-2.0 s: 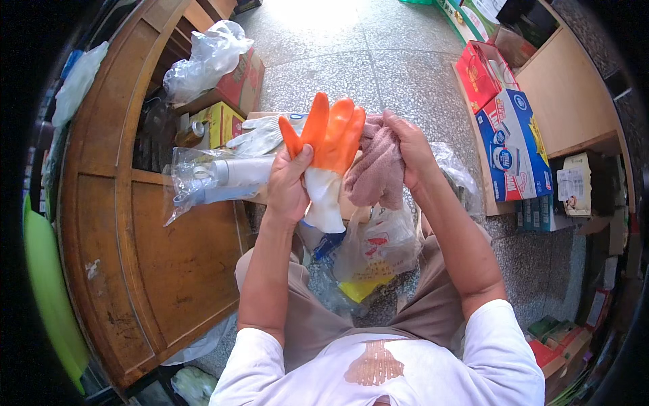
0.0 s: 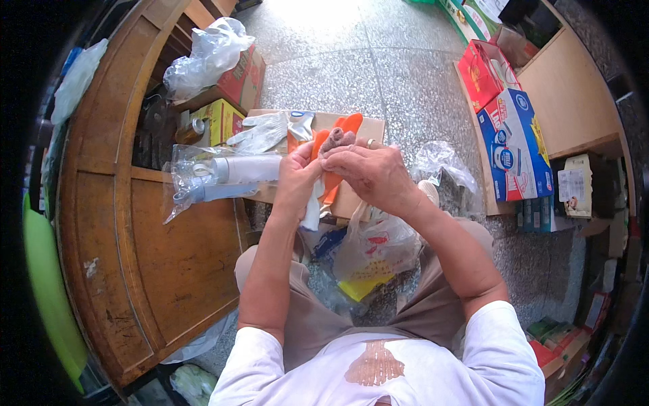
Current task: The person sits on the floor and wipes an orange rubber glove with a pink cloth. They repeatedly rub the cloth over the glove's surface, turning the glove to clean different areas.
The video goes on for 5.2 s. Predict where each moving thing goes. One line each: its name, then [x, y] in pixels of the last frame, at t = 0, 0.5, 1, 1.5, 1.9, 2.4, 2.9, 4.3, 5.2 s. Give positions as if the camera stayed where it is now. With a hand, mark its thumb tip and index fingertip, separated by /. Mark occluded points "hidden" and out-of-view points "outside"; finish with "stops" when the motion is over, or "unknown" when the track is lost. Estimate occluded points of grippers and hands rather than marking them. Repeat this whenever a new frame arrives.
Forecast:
orange glove with blue-trimmed white cuff: [328, 179] [337, 173] [325, 148] [331, 166] [328, 168] [323, 161] [342, 166] [336, 163] [327, 160]
pink cloth: [339, 141] [369, 171] [362, 178] [354, 186] [362, 202] [368, 171] [375, 179] [364, 169] [347, 166]
left hand: [330, 154]/[333, 140] [334, 164]/[337, 142] [326, 149]/[322, 134] [325, 147]/[324, 137] [322, 150]/[317, 137] [313, 145]/[312, 133] [319, 147]/[295, 127] [328, 164]/[341, 142] [317, 158]/[330, 131]
right hand: [342, 165]/[335, 156] [370, 142]/[361, 124] [349, 145]/[347, 131] [336, 164]/[333, 157] [340, 177]/[337, 163] [345, 158]/[352, 140] [356, 141]/[357, 145] [350, 146]/[348, 131] [341, 160]/[338, 151]

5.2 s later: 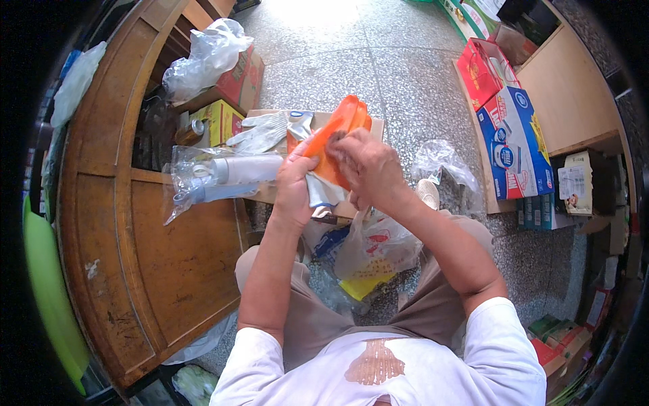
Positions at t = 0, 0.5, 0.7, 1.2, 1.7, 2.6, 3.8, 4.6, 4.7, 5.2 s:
orange glove with blue-trimmed white cuff: [326, 158] [338, 159] [331, 144] [336, 153] [334, 150] [347, 167] [321, 150] [345, 151] [344, 153] [340, 167]
pink cloth: [346, 164] [359, 157] [328, 159] [364, 124] [360, 182] [382, 156] [333, 147] [379, 181] [385, 175] [380, 181]
left hand: [316, 156]/[328, 130] [315, 148]/[331, 136] [305, 144]/[321, 132] [303, 142]/[322, 129] [314, 146]/[326, 133] [335, 163]/[336, 137] [303, 141]/[315, 128] [339, 160]/[330, 132] [346, 171]/[329, 133] [346, 161]/[333, 137]
right hand: [340, 158]/[337, 150] [352, 140]/[351, 130] [335, 175]/[329, 168] [365, 126]/[366, 118] [352, 156]/[349, 148] [374, 119]/[373, 112] [343, 166]/[336, 159] [369, 122]/[369, 119] [366, 126]/[368, 120] [355, 139]/[354, 135]

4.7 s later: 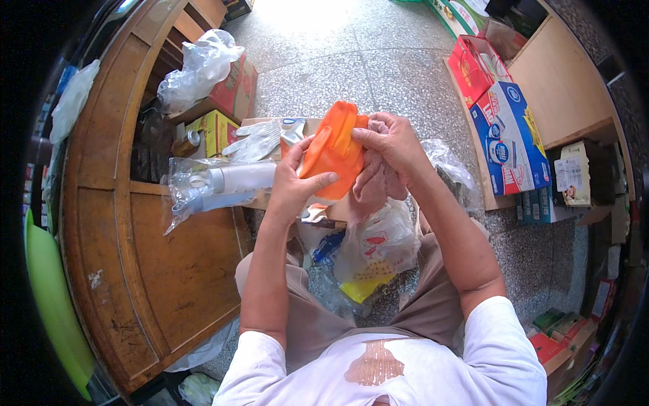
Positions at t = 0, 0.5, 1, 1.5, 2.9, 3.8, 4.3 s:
orange glove with blue-trimmed white cuff: [335, 157] [331, 172] [328, 176] [325, 179] [310, 168] [310, 170] [304, 170]
pink cloth: [375, 178] [371, 183] [364, 164] [352, 174] [374, 205] [362, 179] [347, 190]
left hand: [337, 175]/[319, 138] [336, 166]/[323, 143] [328, 164]/[323, 150] [329, 166]/[321, 148] [297, 148]/[297, 137] [296, 149]/[299, 137] [290, 147]/[290, 139]
right hand: [354, 130]/[357, 123] [344, 144]/[344, 139] [354, 126]/[354, 118] [338, 158]/[334, 147] [347, 178]/[339, 175] [352, 143]/[350, 135] [331, 170]/[324, 158]

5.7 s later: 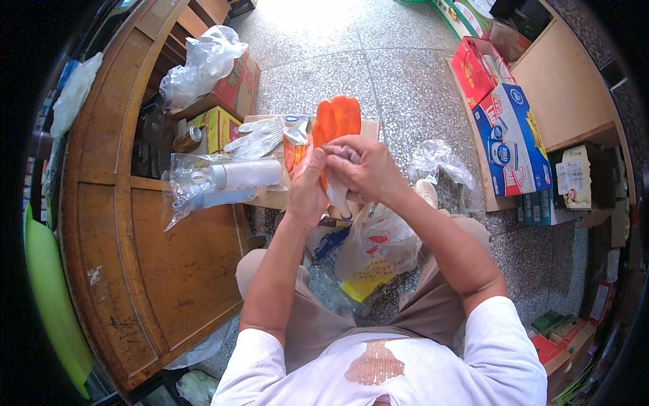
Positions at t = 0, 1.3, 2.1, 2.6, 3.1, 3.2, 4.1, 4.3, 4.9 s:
orange glove with blue-trimmed white cuff: [335, 137] [336, 185] [334, 180] [329, 178] [302, 167] [299, 168] [363, 169] [353, 169] [351, 169]
pink cloth: [345, 154] hidden [361, 167] [370, 177] [387, 159] [399, 152] [399, 179] [401, 180] [410, 166]
left hand: [316, 148]/[337, 137] [334, 178]/[335, 153] [326, 170]/[328, 146] [319, 167]/[319, 142] [289, 158]/[285, 134] [287, 161]/[283, 134] [349, 157]/[349, 144] [352, 160]/[350, 144] [326, 161]/[315, 150]
right hand: [331, 160]/[331, 150] [343, 157]/[341, 148] [349, 137]/[348, 128] [355, 132]/[350, 129] [377, 115]/[380, 106] [385, 107]/[388, 102] [373, 143]/[370, 150] [374, 136]/[376, 140] [397, 120]/[396, 123]

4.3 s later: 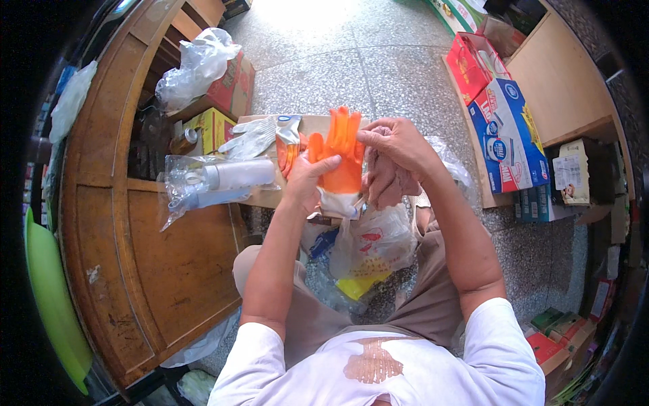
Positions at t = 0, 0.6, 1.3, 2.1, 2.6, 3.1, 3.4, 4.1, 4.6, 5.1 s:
orange glove with cream cuff: [302, 148] [302, 148] [308, 176] [327, 154] [328, 161] [335, 166] [320, 165] [335, 168] [332, 174] [326, 177]
pink cloth: [388, 178] [398, 163] [398, 166] [361, 133] [338, 139] [356, 129] [354, 192] [361, 186] [354, 164] [346, 140]
left hand: [340, 158]/[339, 143] [318, 160]/[306, 149] [298, 179]/[293, 177] [305, 145]/[316, 129] [330, 169]/[330, 137] [331, 178]/[337, 142] [317, 167]/[318, 127] [325, 170]/[328, 142] [327, 170]/[330, 141] [318, 157]/[330, 141]
right hand: [360, 134]/[364, 137] [382, 117]/[383, 120] [378, 120]/[379, 126] [350, 122]/[350, 114] [335, 140]/[338, 130] [349, 131]/[357, 123] [333, 163]/[342, 157] [342, 139]/[344, 130] [342, 140]/[337, 133] [337, 137]/[344, 127]

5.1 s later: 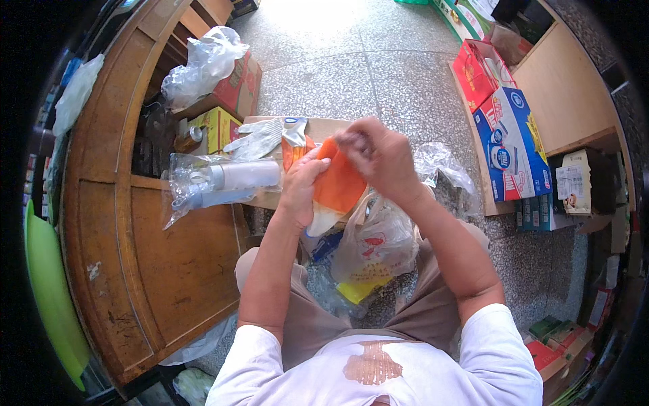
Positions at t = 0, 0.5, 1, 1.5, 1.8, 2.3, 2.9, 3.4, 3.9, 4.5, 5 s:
orange glove with cream cuff: [338, 183] [342, 183] [341, 184] [340, 183] [331, 183] [344, 182] [345, 183] [324, 135] [327, 149] [317, 140] [355, 128]
pink cloth: [355, 145] [354, 137] [349, 144] [342, 144] [357, 163] [378, 190] [378, 193] [372, 174] [349, 158] [357, 192] [370, 178]
left hand: [326, 161]/[338, 145] [330, 165]/[341, 148] [331, 162]/[344, 148] [323, 159]/[338, 145] [311, 158]/[325, 148] [321, 160]/[336, 147] [345, 170]/[349, 152] [312, 159]/[315, 137] [314, 162]/[308, 134] [307, 159]/[285, 132] [329, 174]/[310, 131]
right hand: [346, 142]/[354, 132] [352, 138]/[357, 131] [345, 140]/[353, 137] [339, 143]/[341, 137] [329, 169]/[325, 165] [356, 142]/[352, 136] [355, 143]/[356, 134] [362, 127]/[368, 118] [339, 154]/[338, 144] [351, 134]/[340, 147] [375, 120]/[359, 111]

